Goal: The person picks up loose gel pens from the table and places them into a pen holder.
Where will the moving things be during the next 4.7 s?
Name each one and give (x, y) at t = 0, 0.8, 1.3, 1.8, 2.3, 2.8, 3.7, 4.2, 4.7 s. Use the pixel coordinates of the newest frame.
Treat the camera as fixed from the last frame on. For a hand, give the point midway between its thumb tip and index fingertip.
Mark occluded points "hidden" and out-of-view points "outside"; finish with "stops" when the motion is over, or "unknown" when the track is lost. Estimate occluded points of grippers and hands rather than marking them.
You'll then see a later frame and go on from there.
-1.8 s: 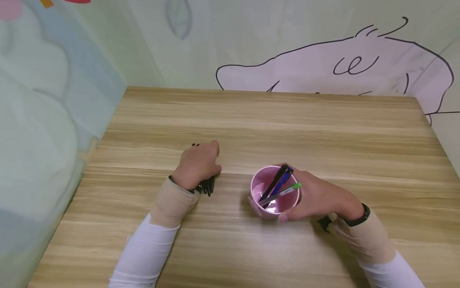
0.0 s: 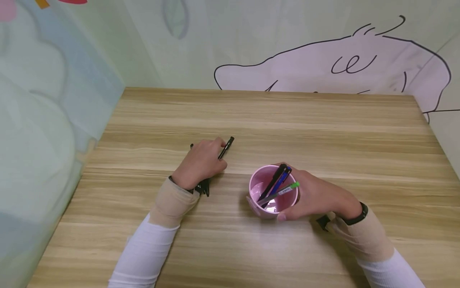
black gel pen: (222, 154) (224, 156) (226, 154) (227, 153) (230, 150) (233, 148) (239, 147) (238, 145) (238, 143)
left hand: (213, 153) (217, 155) (219, 152) (221, 151) (223, 148) (225, 148) (231, 146) (232, 144) (231, 142)

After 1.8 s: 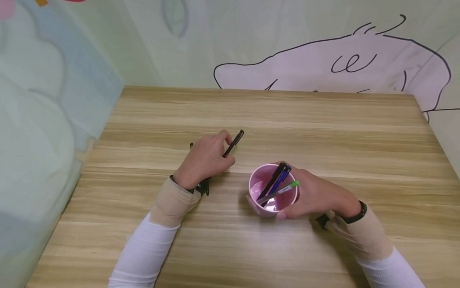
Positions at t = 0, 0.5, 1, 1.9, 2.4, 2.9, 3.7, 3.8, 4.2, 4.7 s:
black gel pen: (227, 152) (230, 150) (232, 148) (238, 147) (238, 145) stops
left hand: (221, 150) (223, 147) (225, 148) (231, 145) (231, 143) stops

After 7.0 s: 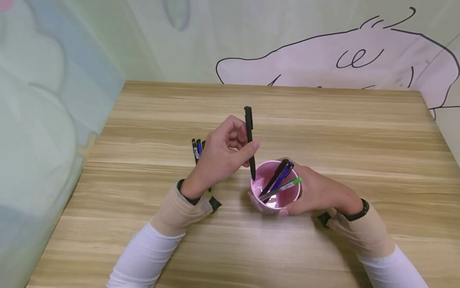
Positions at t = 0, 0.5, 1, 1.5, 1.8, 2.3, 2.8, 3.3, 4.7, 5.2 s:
black gel pen: (251, 142) (253, 143) (255, 145) (257, 148) (259, 151) (261, 154) (264, 160) (265, 165) (265, 177) (270, 175)
left hand: (244, 142) (246, 144) (249, 146) (250, 148) (253, 151) (255, 153) (257, 160) (259, 165) (262, 166) (263, 164)

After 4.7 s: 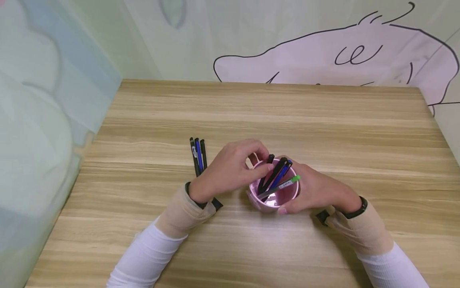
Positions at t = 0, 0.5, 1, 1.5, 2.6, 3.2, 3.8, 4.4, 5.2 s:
left hand: (260, 164) (262, 163) (260, 161) (257, 158) (251, 153) (250, 152) (249, 152) (246, 151) (240, 149)

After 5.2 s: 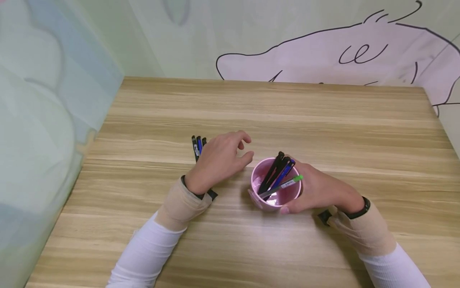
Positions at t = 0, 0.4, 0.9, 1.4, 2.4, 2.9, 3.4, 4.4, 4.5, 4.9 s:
black gel pen: (204, 142) (204, 142) (204, 142) (204, 142) (204, 142) (204, 142) hidden hidden hidden (213, 184)
left hand: (242, 148) (239, 148) (237, 148) (236, 148) (230, 148) (222, 151) (219, 149) (212, 149) (210, 149) (206, 149)

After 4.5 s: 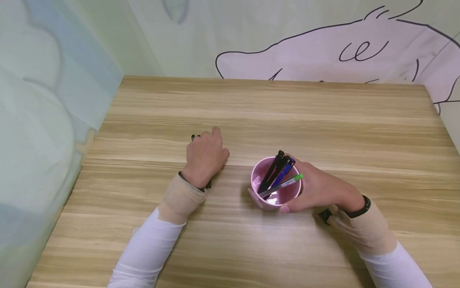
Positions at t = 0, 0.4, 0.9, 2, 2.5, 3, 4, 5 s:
black gel pen: hidden (211, 180) (216, 177) (214, 176) (213, 175) (216, 169) (219, 160) (222, 158)
left hand: (210, 148) (205, 147) (208, 147) (207, 145) (207, 152) (212, 148) (219, 138) (219, 137)

